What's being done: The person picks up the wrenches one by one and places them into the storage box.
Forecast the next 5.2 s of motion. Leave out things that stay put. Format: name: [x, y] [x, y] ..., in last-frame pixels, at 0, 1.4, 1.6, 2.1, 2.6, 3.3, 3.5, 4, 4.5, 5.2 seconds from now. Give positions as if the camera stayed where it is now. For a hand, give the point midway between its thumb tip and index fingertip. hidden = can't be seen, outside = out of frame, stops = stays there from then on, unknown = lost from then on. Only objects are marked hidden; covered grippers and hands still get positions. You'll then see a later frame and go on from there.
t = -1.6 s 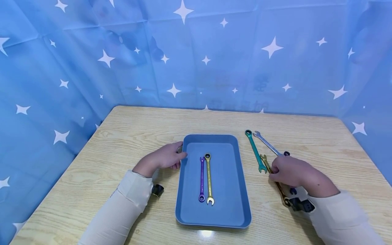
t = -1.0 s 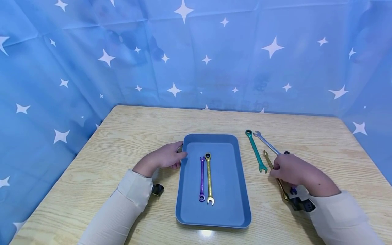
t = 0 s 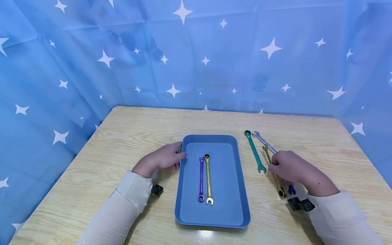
large gold ratchet wrench: [274, 171] [259, 155] [257, 156] [254, 157] [249, 159] [240, 163] [237, 166] [232, 170] [229, 171] [226, 175]
right hand: [278, 170] [263, 155] [261, 156] [257, 159] [254, 162] [244, 160] [241, 160] [235, 167] [233, 169] [229, 173]

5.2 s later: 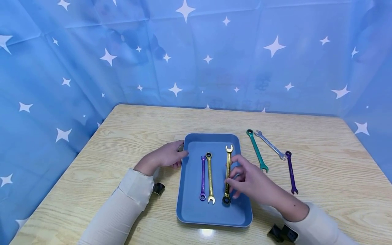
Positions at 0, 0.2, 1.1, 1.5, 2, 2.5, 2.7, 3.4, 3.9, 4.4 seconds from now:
large gold ratchet wrench: [228, 174] [228, 174] [223, 174] [219, 172] [218, 171] [217, 174] [218, 175] stops
right hand: [231, 173] [231, 173] [226, 173] [222, 170] [221, 168] [220, 171] stops

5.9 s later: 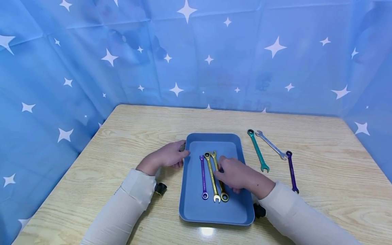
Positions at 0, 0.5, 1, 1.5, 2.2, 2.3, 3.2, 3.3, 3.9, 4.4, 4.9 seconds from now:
right hand: [221, 173] [220, 175] [222, 173] [231, 166] [248, 153] [249, 152] [264, 151] [264, 152] [265, 156] stops

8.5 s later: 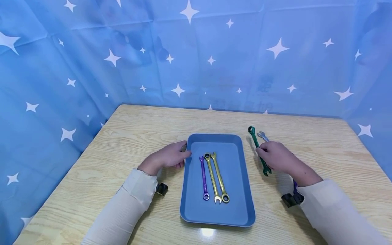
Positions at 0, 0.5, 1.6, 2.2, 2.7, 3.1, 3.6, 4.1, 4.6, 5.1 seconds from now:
green ratchet wrench: [259, 150] [257, 148] [246, 155] [243, 158] [241, 163] [241, 164] [241, 165] [241, 167] [239, 172] [236, 177]
right hand: [266, 154] [265, 152] [254, 161] [247, 163] [245, 168] [244, 169] [242, 162] [244, 164] [240, 167] [237, 172]

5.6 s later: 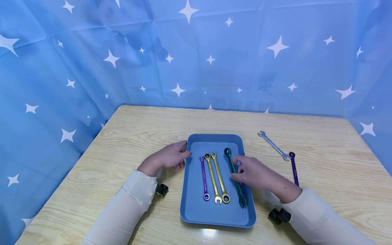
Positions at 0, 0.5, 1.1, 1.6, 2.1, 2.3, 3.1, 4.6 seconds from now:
right hand: [236, 172] [235, 172] [235, 173] [235, 174] [234, 174] [234, 175] [234, 175] [259, 151]

